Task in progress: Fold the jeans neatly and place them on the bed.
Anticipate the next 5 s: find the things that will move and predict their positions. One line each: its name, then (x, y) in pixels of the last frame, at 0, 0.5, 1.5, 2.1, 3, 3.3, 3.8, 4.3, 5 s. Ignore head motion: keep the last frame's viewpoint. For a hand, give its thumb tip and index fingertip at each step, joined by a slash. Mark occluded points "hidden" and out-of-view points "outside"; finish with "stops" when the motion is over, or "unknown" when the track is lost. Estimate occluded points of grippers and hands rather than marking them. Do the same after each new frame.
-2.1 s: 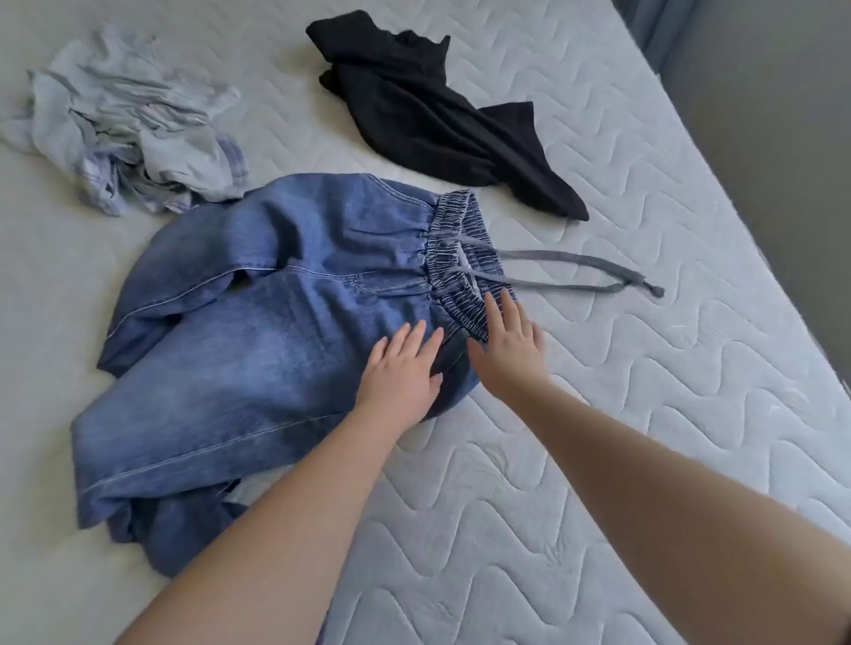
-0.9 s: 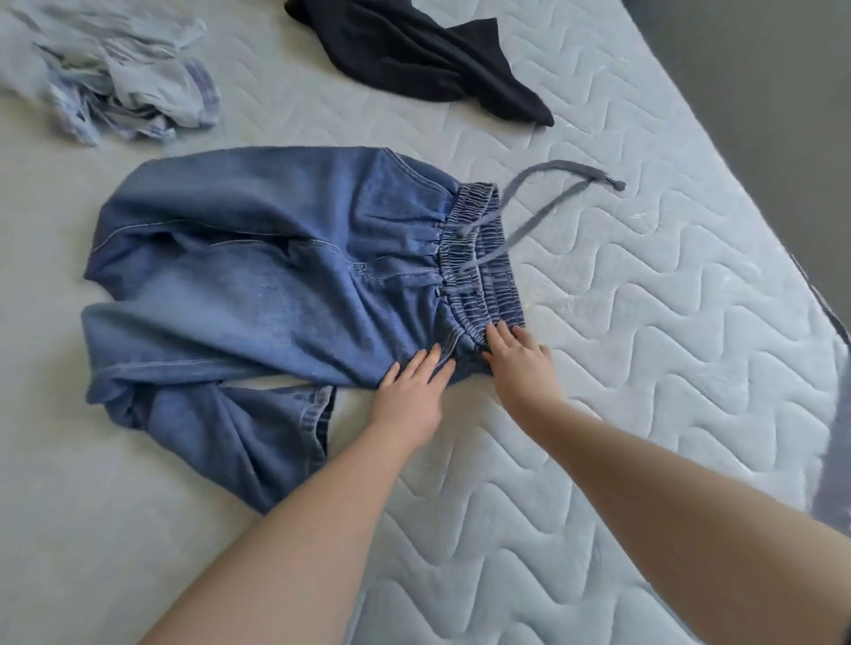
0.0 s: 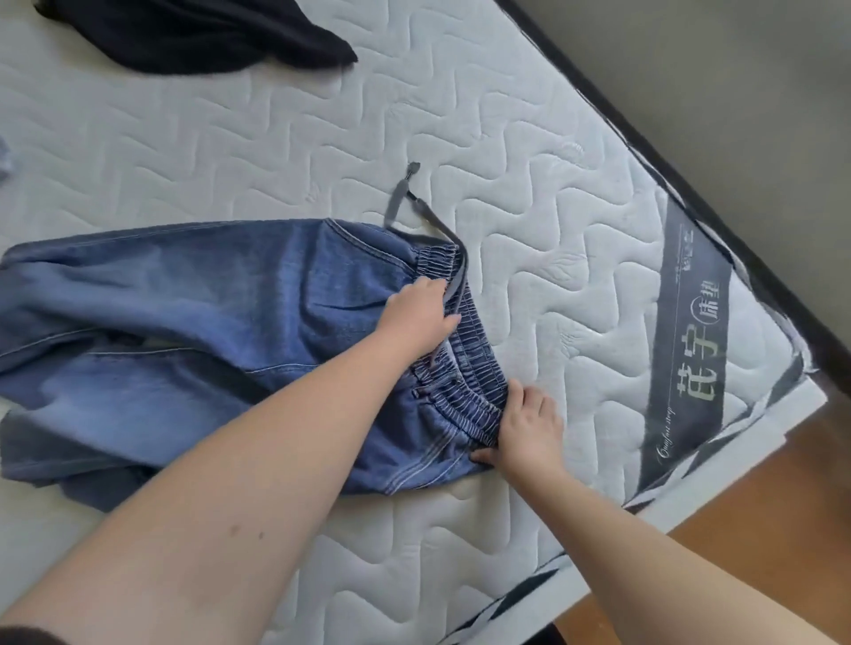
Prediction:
blue drawstring jeans: (213, 352) (208, 353) (209, 341) (193, 346) outside hidden hidden hidden hidden
left hand: (457, 312)/(440, 286) (432, 306)/(438, 289) (451, 293)/(453, 242) (393, 322)/(402, 288) outside unknown
right hand: (466, 452)/(512, 380) (464, 454)/(509, 378) (465, 454)/(511, 377) (466, 455)/(506, 379) (551, 576)/(545, 475) unknown

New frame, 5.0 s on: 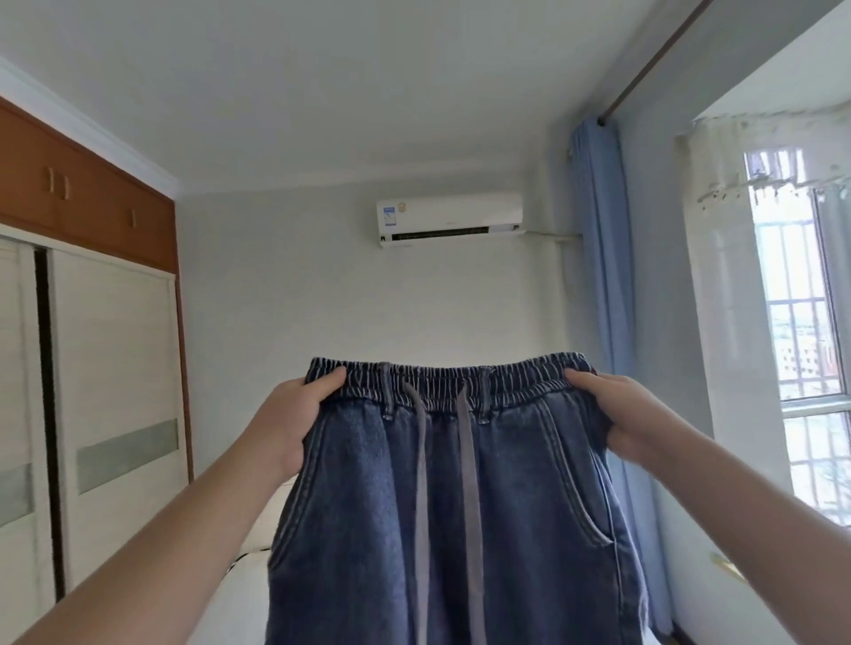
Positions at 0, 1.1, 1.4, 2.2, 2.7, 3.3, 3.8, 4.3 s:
blue drawstring jeans: (448, 572) (473, 620) (477, 622) outside outside outside outside outside
left hand: (350, 371)/(358, 390) (395, 418)/(395, 464) (406, 429)/(409, 479) (422, 475)/(424, 479) (425, 502)/(417, 470) (467, 555)/(478, 443) (489, 617)/(491, 582) (461, 634)/(474, 583)
right hand: (560, 376)/(553, 385) (531, 405)/(531, 442) (524, 414)/(524, 459) (503, 472)/(468, 462) (479, 498)/(483, 482) (468, 520)/(491, 494) outside outside

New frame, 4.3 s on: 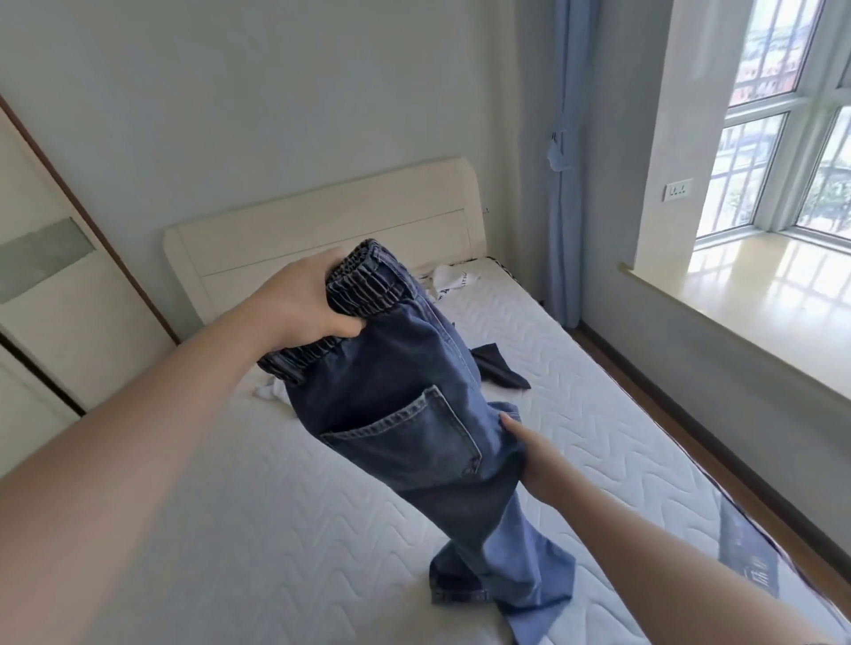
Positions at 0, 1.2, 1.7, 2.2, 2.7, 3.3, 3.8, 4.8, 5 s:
blue drawstring jeans: (459, 485) (648, 395) (550, 581) (444, 637) outside outside outside outside outside
left hand: (362, 329)/(370, 285) (439, 430)/(434, 414) outside/(379, 642) outside outside outside outside outside outside
right hand: (492, 415)/(482, 415) (643, 294)/(656, 298) (538, 535)/(558, 539) (406, 568)/(422, 576) (265, 637)/(277, 631) outside/(298, 616) outside outside outside

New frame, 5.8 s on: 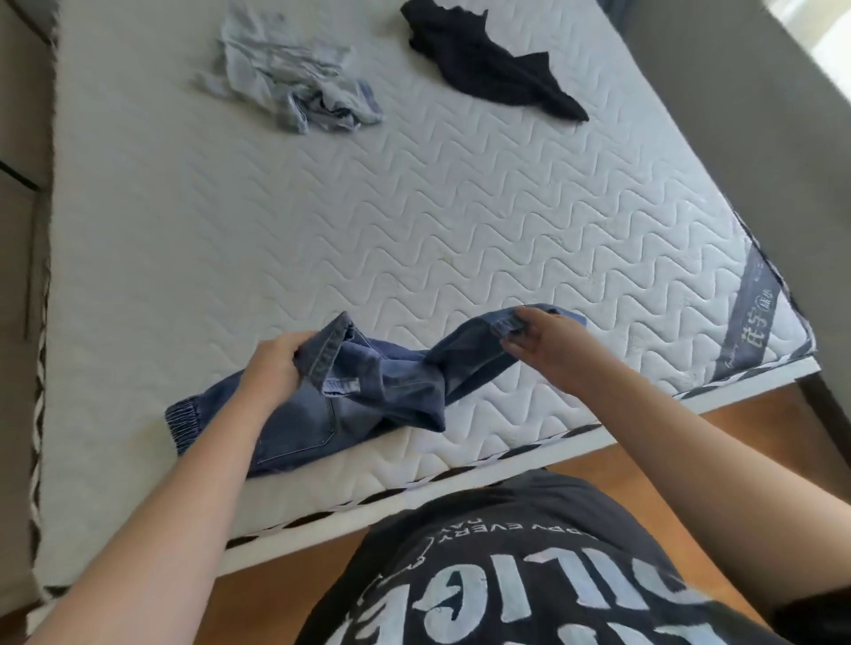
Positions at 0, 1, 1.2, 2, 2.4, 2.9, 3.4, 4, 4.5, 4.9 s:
blue drawstring jeans: (386, 386) (379, 398) (378, 397) (423, 385) (461, 374) (476, 396) (447, 395) (447, 395) (442, 387) (440, 372)
left hand: (300, 365)/(329, 344) (544, 243)/(559, 257) (570, 252)/(574, 261) (652, 215)/(634, 222) (643, 249)/(645, 241) (635, 263)/(631, 267) (580, 287)/(582, 274) (439, 352)/(439, 351) (424, 338)/(418, 335) (412, 315)/(410, 317)
right hand: (514, 312)/(506, 315) (549, 308)/(620, 232) (551, 323)/(582, 255) (697, 321)/(721, 342) (712, 321)/(720, 336) (688, 340)/(693, 346) (669, 375)/(663, 373) (508, 348)/(500, 338) (472, 329)/(475, 323) (475, 312)/(481, 303)

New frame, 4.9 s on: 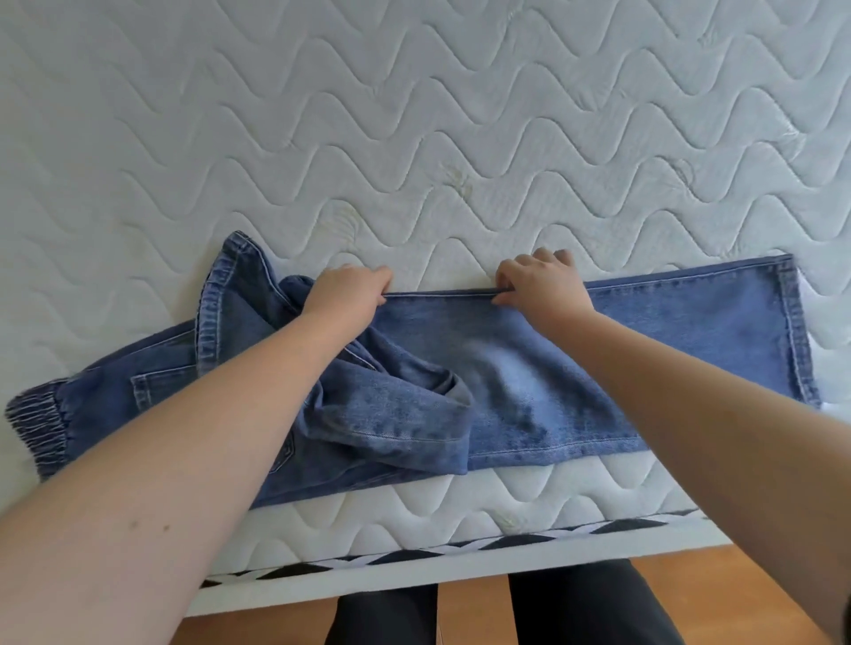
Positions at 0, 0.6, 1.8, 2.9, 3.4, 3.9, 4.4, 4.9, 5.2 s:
blue drawstring jeans: (419, 379) (426, 436) (453, 423) (383, 397) (340, 377) (396, 442) (472, 421) (517, 408) (499, 412)
left hand: (378, 287)/(375, 290) (541, 314)/(536, 288) (584, 276)/(590, 254) (233, 375)/(218, 356) (341, 505)/(360, 445) (504, 408)/(522, 372) (760, 326)/(776, 323) (798, 271)/(787, 269) (784, 267)/(772, 259)
right hand: (493, 296)/(507, 279) (655, 305)/(694, 257) (758, 348)/(791, 331) (327, 376)/(325, 355) (270, 413)/(288, 424) (535, 474)/(479, 451) (723, 417)/(728, 409) outside (798, 368)/(807, 362)

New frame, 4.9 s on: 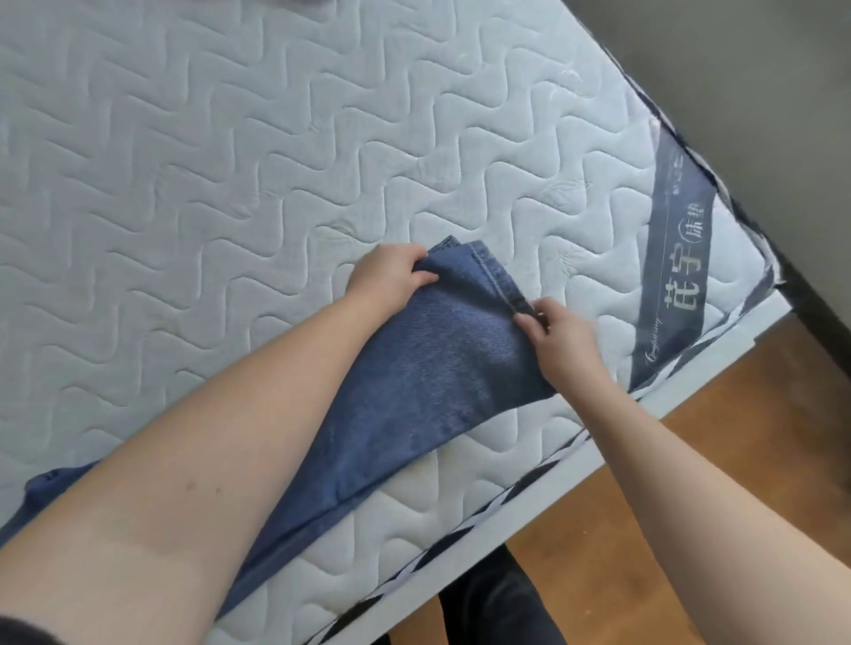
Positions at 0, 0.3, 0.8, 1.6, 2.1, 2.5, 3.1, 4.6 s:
blue drawstring jeans: (312, 485) (314, 493) (305, 492) (258, 466) (258, 466) (258, 466) (258, 466) (274, 487)
left hand: (434, 274)/(422, 277) (449, 266)/(442, 262) (448, 263)/(436, 254) (362, 339)/(368, 308) (259, 557)/(216, 521) (221, 616)/(196, 575) outside/(115, 616) (111, 448)/(97, 449)
right hand: (521, 313)/(524, 319) (508, 337)/(515, 327) (504, 337)/(528, 336) (450, 370)/(454, 333) (281, 504)/(267, 460) (295, 543)/(271, 498) (277, 548)/(243, 526) (187, 429)/(223, 424)

